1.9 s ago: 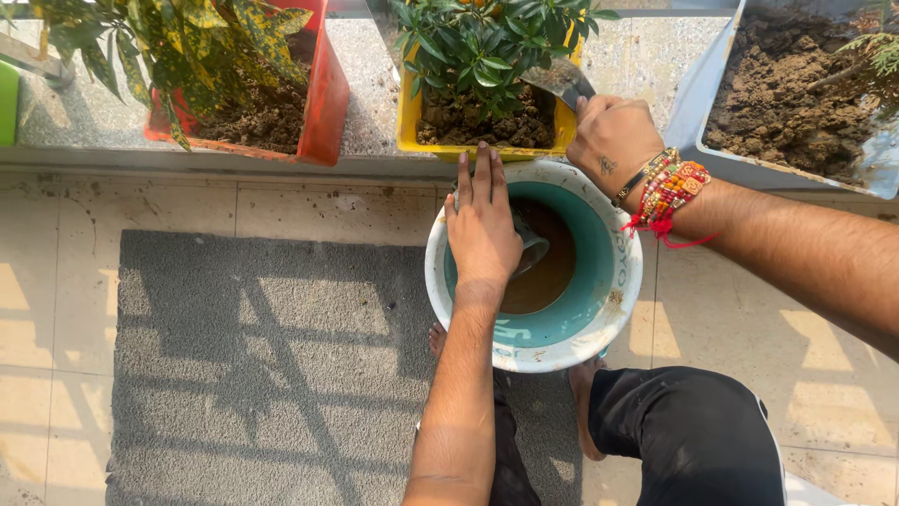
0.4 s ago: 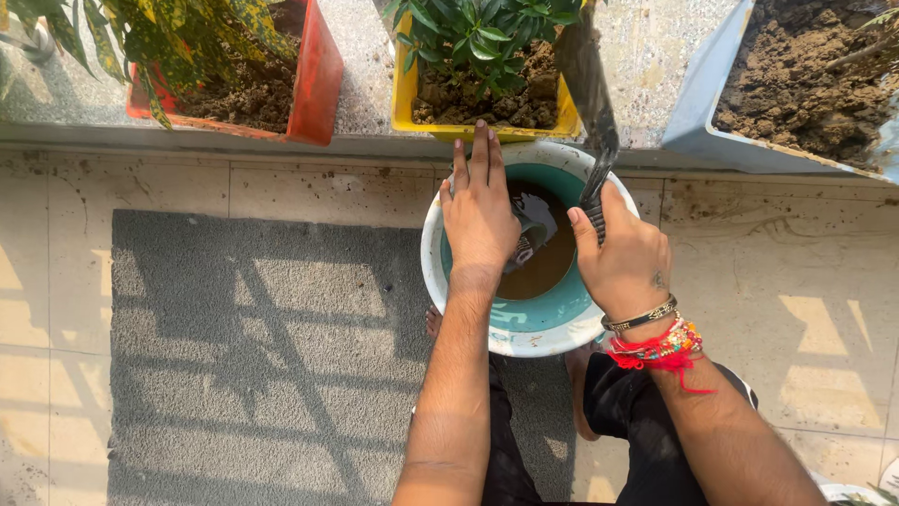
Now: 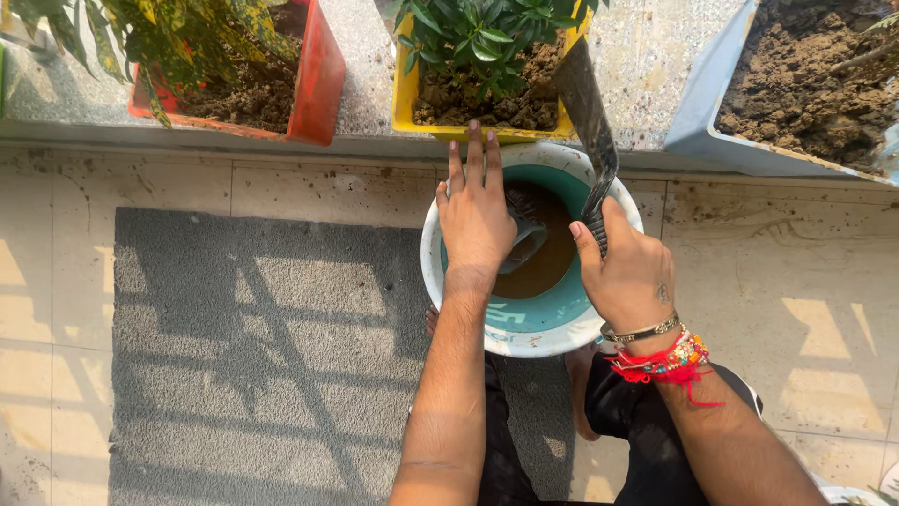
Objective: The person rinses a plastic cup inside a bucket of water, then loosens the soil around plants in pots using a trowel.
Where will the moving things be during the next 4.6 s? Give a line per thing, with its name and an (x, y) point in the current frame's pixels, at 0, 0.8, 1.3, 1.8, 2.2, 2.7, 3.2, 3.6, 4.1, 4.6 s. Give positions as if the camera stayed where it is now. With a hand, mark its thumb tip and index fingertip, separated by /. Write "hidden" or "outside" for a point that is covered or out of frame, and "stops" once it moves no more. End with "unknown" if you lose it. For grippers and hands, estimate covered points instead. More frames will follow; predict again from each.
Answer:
metal trowel with black handle: (600, 148) (483, 122) (497, 121) (500, 125) (506, 122) (498, 143) (515, 149) (558, 156) (579, 141) (563, 80)
teal bucket with white rim: (532, 249) (546, 257) (545, 252) (545, 253) (546, 255) (545, 258) (544, 261) (547, 262) (528, 259) (536, 258)
left hand: (490, 206)/(489, 134) (478, 183)/(465, 133) (463, 200)/(459, 130) (453, 201)/(457, 129) (451, 205)/(453, 132) (465, 194)/(453, 132) (458, 211)/(451, 133) (460, 217)/(451, 134) (466, 210)/(473, 130) (470, 209)/(484, 130)
right hand: (577, 224)/(601, 196) (482, 185)/(497, 170) (494, 177)/(510, 170) (507, 178)/(519, 165) (534, 173)/(537, 170) (513, 203)/(517, 179) (520, 224)/(527, 187) (545, 230)/(564, 187) (568, 209)/(584, 169) (570, 137)/(566, 99)

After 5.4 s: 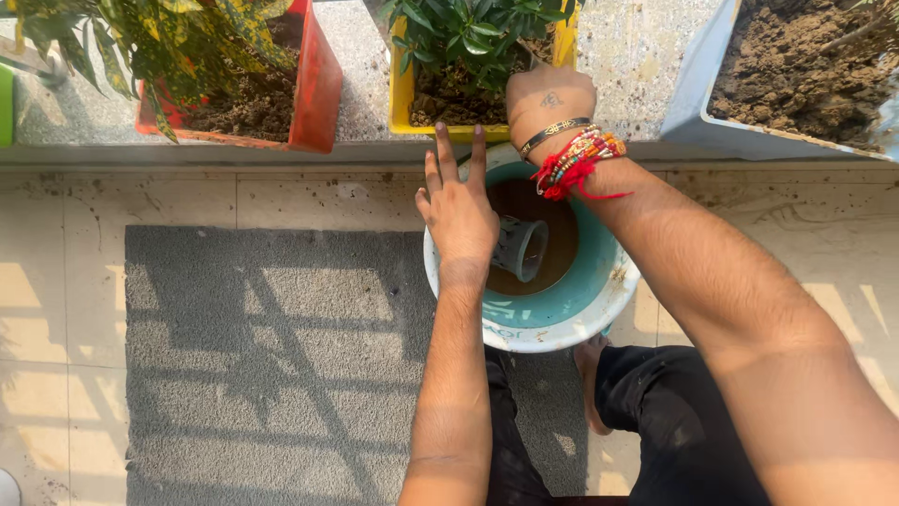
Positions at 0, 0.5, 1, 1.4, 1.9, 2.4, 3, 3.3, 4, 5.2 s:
metal trowel with black handle: (534, 59) (540, 75) (547, 104) (554, 113) (545, 72) (564, 78) (558, 131) (569, 125) (571, 116) (590, 127)
left hand: (468, 204)/(480, 128) (476, 208)/(485, 131) (478, 203)/(483, 130) (479, 205)/(484, 131) (479, 210)/(482, 134) (482, 205)/(478, 132) (486, 208)/(481, 135) (486, 208)/(479, 134) (498, 211)/(479, 141) (503, 206)/(500, 133)
right hand: (529, 104)/(531, 102) (539, 116)/(539, 114) (556, 158)/(559, 155) (556, 156)/(560, 157) (546, 135)/(560, 124) (563, 132)/(574, 98) (575, 184)/(569, 165) (583, 186)/(581, 149) (565, 194)/(584, 170) (580, 202)/(593, 184)

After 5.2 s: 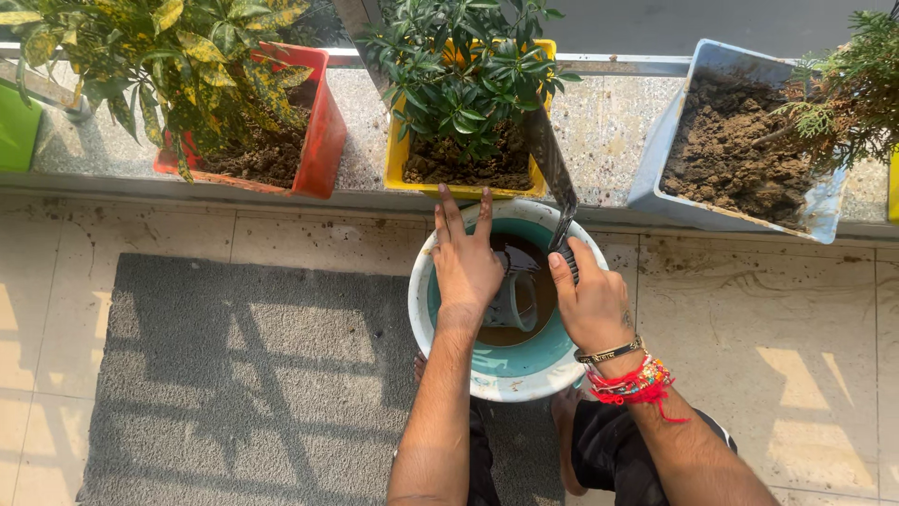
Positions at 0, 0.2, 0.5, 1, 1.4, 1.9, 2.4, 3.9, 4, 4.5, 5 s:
metal trowel with black handle: (562, 190) (549, 182) (545, 175) (536, 157) (560, 144) (537, 170) (551, 166) (538, 164) (550, 160) (538, 157) (559, 177)
right hand: (552, 254)/(565, 238) (555, 237)/(566, 227) (540, 221)/(558, 209) (523, 205)/(541, 193) (540, 197)/(558, 183) (534, 214)/(548, 199) (535, 227)/(547, 205) (539, 214)/(546, 191) (543, 209)/(550, 186) (539, 203)/(546, 180) (561, 225)/(568, 203)

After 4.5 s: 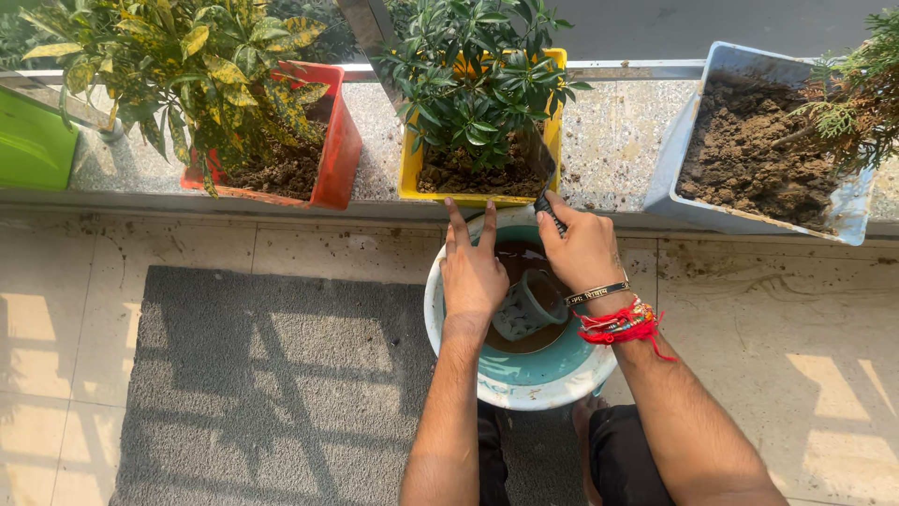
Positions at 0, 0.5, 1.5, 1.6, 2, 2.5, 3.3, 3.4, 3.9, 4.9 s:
metal trowel with black handle: (545, 171) (566, 190) (467, 164) (476, 172) (494, 174) (505, 174) (479, 180) (482, 177) (494, 175) (514, 202)
left hand: (490, 263)/(490, 202) (486, 261)/(481, 203) (485, 257)/(458, 209) (482, 261)/(458, 209) (479, 255)/(453, 212) (471, 254)/(451, 212) (468, 254)/(445, 222) (468, 256)/(445, 223) (468, 256)/(447, 225) (476, 257)/(456, 226)
right hand: (546, 216)/(553, 193) (569, 238)/(575, 216) (454, 177)/(471, 178) (470, 177)/(480, 178) (518, 171)/(518, 188) (534, 164)/(537, 178) (495, 198)/(504, 195) (498, 207)/(506, 196) (510, 199)/(514, 189) (551, 260)/(554, 232)

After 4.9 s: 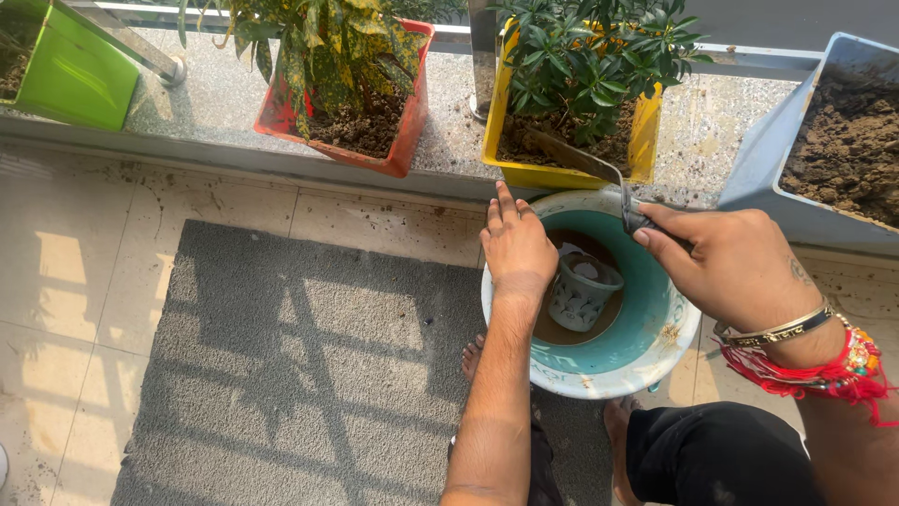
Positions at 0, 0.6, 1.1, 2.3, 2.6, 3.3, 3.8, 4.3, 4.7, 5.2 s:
metal trowel with black handle: (607, 171) (600, 173) (592, 150) (613, 137) (591, 142) (557, 141) (563, 149) (564, 166) (570, 166) (579, 155)
left hand: (533, 234)/(516, 200) (541, 236)/(523, 200) (548, 239)/(530, 200) (548, 239)/(532, 199) (549, 238)/(532, 199) (561, 242)/(537, 198) (547, 238)/(521, 201) (550, 233)/(523, 207) (556, 237)/(528, 207) (552, 248)/(525, 210)
right hand: (640, 235)/(643, 208) (613, 227)/(619, 204) (601, 207)/(605, 181) (626, 160)/(633, 150) (595, 166)/(603, 151) (550, 176)/(567, 172) (563, 198)/(576, 185) (558, 221)/(573, 211) (570, 216)/(582, 196) (579, 183)/(588, 169)

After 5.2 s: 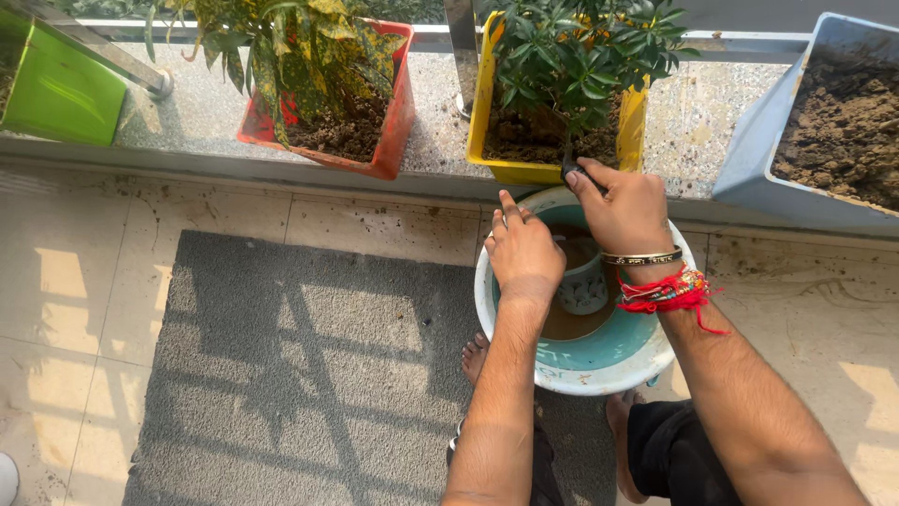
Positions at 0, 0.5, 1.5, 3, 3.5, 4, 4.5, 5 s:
metal trowel with black handle: (567, 149) (560, 136) (574, 158) (541, 99) (556, 126) (536, 119) (529, 120) (551, 125)
left hand: (545, 245)/(516, 207) (551, 245)/(522, 207) (547, 238)/(523, 206) (556, 237)/(531, 206) (555, 238)/(531, 205) (577, 241)/(539, 200) (580, 237)/(560, 220) (580, 259)/(557, 237)
right hand: (568, 178)/(577, 163) (552, 133)/(567, 133) (579, 197)/(595, 190) (563, 124)/(551, 98) (576, 168)/(560, 143) (522, 180)/(537, 149) (519, 188)/(531, 137) (555, 176)/(555, 151)

